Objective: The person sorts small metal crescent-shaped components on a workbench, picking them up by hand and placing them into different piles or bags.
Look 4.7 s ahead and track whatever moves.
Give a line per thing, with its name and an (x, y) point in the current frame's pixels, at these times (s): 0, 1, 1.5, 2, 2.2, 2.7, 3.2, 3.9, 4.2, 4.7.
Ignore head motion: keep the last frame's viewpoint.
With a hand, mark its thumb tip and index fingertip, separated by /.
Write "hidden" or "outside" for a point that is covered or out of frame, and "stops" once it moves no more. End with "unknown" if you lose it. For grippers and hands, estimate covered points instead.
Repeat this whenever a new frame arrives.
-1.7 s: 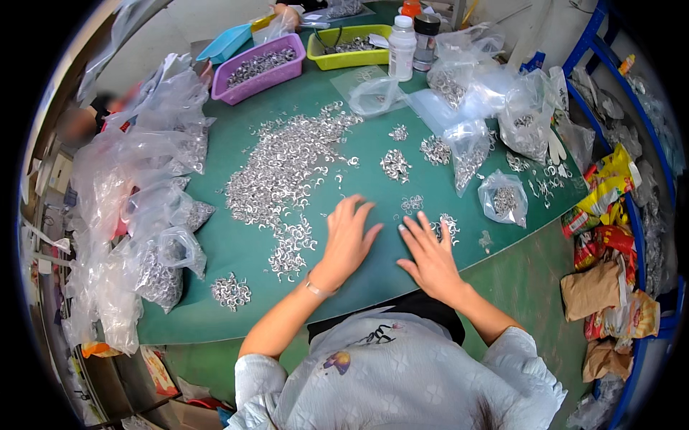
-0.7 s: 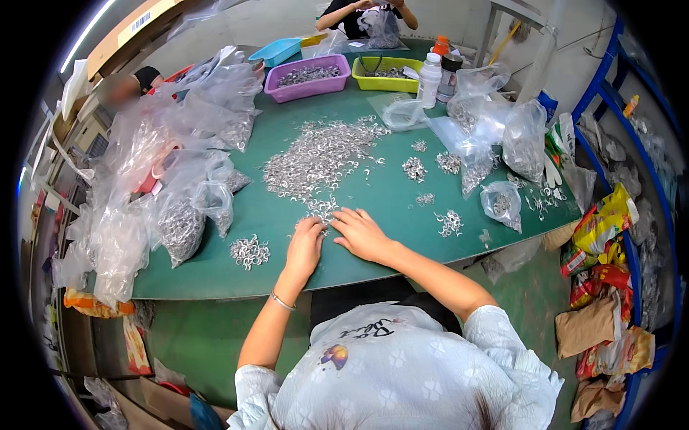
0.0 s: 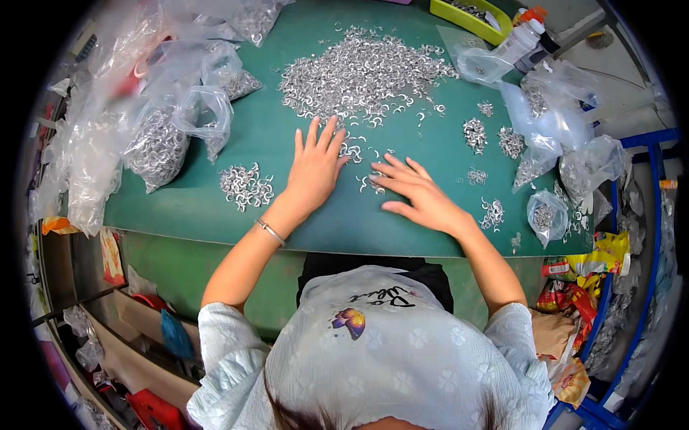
small heap of silver metal crescents: (342, 147) (331, 160) stops
tiny silver metal piece: hidden (393, 152) (401, 155) (429, 153) (428, 149) (508, 135) hidden hidden hidden hidden
left hand: (346, 161)/(344, 130) (360, 217)/(371, 199) (374, 229)/(386, 215) (378, 228)/(390, 214) (377, 226)/(387, 212) (367, 216)/(378, 199) (369, 223)/(380, 201) (380, 214)/(389, 199) (386, 236)/(394, 223) (387, 271)/(405, 268)
right hand: (384, 204)/(375, 174) (411, 203)/(404, 174) (405, 157)/(408, 156) (426, 155)/(437, 151) (427, 153)/(436, 151) (507, 137)/(512, 134) (400, 185)/(404, 150) (433, 172)/(437, 165) (415, 204)/(417, 192) (422, 197)/(415, 172)

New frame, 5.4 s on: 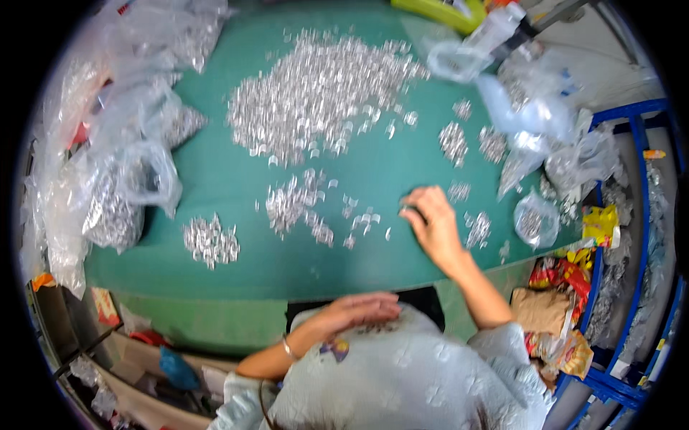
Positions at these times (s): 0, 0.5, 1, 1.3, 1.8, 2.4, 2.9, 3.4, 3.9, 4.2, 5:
tiny silver metal piece: (404, 207) (400, 202) (395, 200) (396, 203) (423, 169) (427, 117) (464, 112) hidden hidden hidden hidden
handful of metal parts: hidden hidden hidden hidden outside outside outside outside outside outside (358, 64)
left hand: (378, 302)/(394, 299) (375, 299)/(392, 297) (374, 299)/(391, 296) (373, 306)/(392, 298) (370, 284)/(394, 273) (375, 250)/(396, 240) (366, 242)/(387, 231) (344, 205)/(365, 194) outside/(353, 2) outside (336, 26)/(374, 21)
right hand: (405, 212)/(407, 202) (408, 206)/(403, 201) (403, 209)/(396, 199) (405, 208)/(396, 200) (428, 173)/(425, 164) (428, 121)/(426, 113) (464, 117)/(464, 111) (465, 125)/(461, 118) (462, 202)/(458, 191) (463, 202)/(459, 190) (447, 192)/(445, 174)

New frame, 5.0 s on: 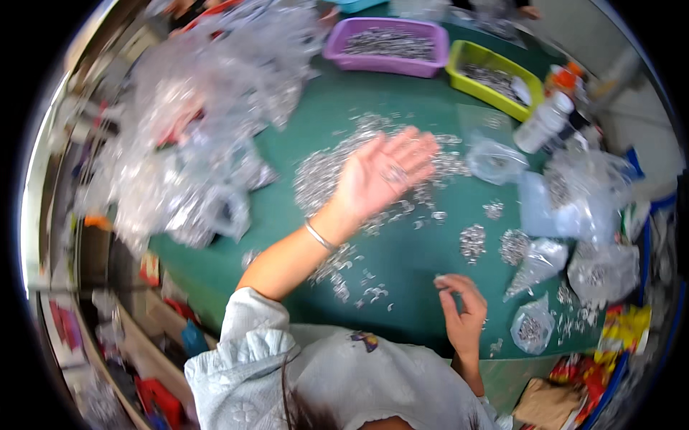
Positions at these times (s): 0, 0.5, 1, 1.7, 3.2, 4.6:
handful of metal parts: (394, 174) (362, 307) (335, 303) (343, 273) (442, 294) (400, 284)
left hand: (383, 134)/(418, 130) (356, 264)/(391, 260) (329, 269)/(352, 271) (337, 270)/(350, 270) (440, 298)/(450, 277) (169, 191)/(170, 185)
right hand: (444, 294)/(446, 279) (363, 313)/(354, 298) (331, 311)/(324, 305) (345, 276)/(341, 257) (446, 291)/(440, 281) (411, 273)/(402, 274)

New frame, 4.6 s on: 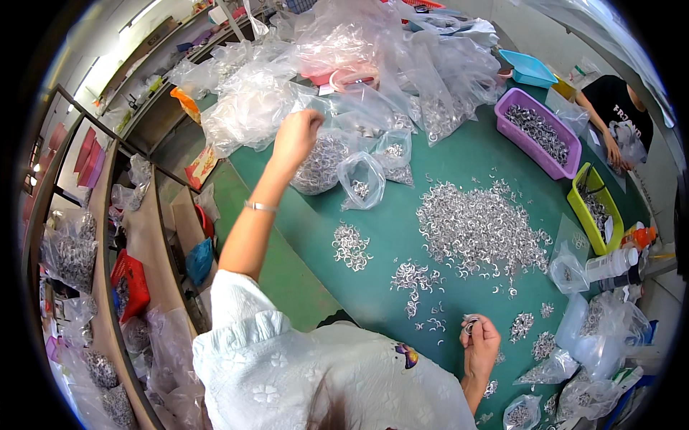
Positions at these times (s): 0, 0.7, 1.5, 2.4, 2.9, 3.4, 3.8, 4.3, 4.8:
handful of metal parts: (469, 324) (456, 324) (455, 324) (451, 323) (554, 268) (540, 280) (559, 429) (564, 419) (557, 342)
clear plastic bag full of metal crescents: (319, 161) (317, 160) (308, 155) (306, 161) hidden hidden hidden (307, 153) (309, 164)
left hand: (316, 124)/(320, 120) (325, 155)/(328, 154) (331, 160)/(344, 140) (301, 150)/(305, 144) (423, 132)/(430, 133) (493, 188)/(498, 190) (316, 131)/(317, 131) (296, 127)/(299, 124) (308, 137)/(313, 135)
right hand: (475, 321)/(467, 317) (462, 320)/(454, 317) (461, 322)/(454, 318) (457, 322)/(448, 316) (563, 266)/(557, 258) (546, 278)/(541, 270) outside/(562, 425) (571, 416)/(573, 405) (568, 338)/(560, 331)

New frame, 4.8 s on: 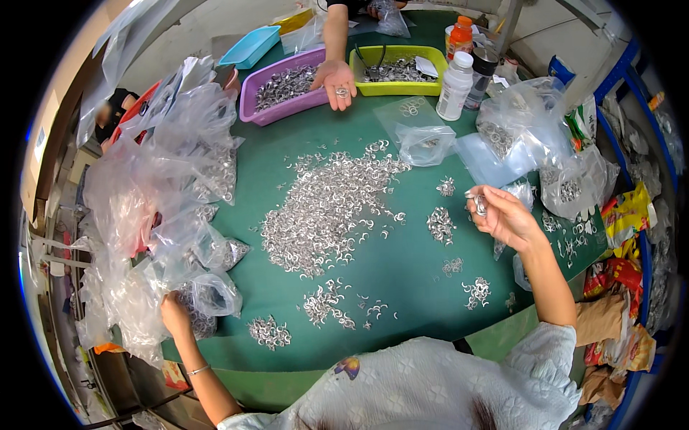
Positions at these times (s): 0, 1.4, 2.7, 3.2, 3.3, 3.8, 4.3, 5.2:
handful of metal parts: (479, 203) (190, 274) hidden hidden hidden hidden hidden hidden
left hand: (174, 299)/(175, 293) (186, 314)/(173, 303) (298, 344)/(296, 338) (305, 369)/(303, 364) (308, 371)/(305, 365) (311, 373)/(305, 364) (309, 347)/(310, 341) (368, 330)/(371, 319)
right hand: (484, 188)/(470, 193) (188, 276)/(191, 272) (418, 64)/(419, 62) (452, 52)/(456, 53) (459, 49)/(461, 53) (451, 50)/(463, 52) (354, 87)/(357, 74) (392, 334)/(389, 310)

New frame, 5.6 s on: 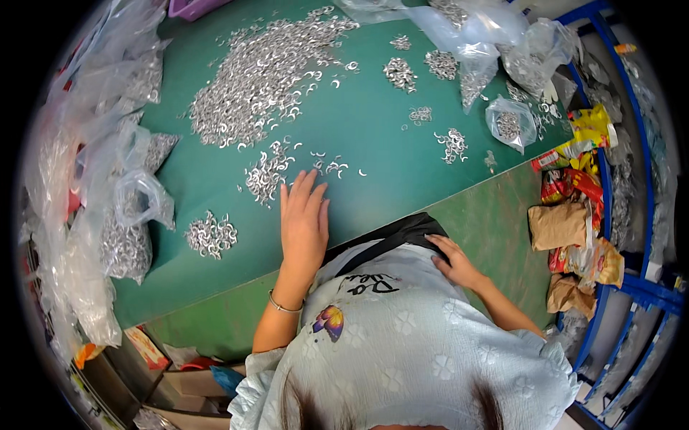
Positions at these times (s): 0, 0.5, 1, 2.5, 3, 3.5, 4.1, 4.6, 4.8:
left hand: (324, 203)/(326, 185) (320, 211)/(318, 195) (330, 197)/(327, 177) (336, 232)/(338, 212) (343, 232)/(347, 210) (340, 236)/(337, 217) (330, 211)/(329, 189) (323, 212)/(322, 189) (331, 199)/(325, 180)
right hand: (435, 256)/(430, 236) (435, 238)/(428, 232) (422, 235)/(424, 231) (394, 213)/(379, 172) (366, 206)/(349, 167) (380, 200)/(368, 174) (440, 106)/(443, 104) (415, 121)/(412, 107) (392, 176)/(385, 144)

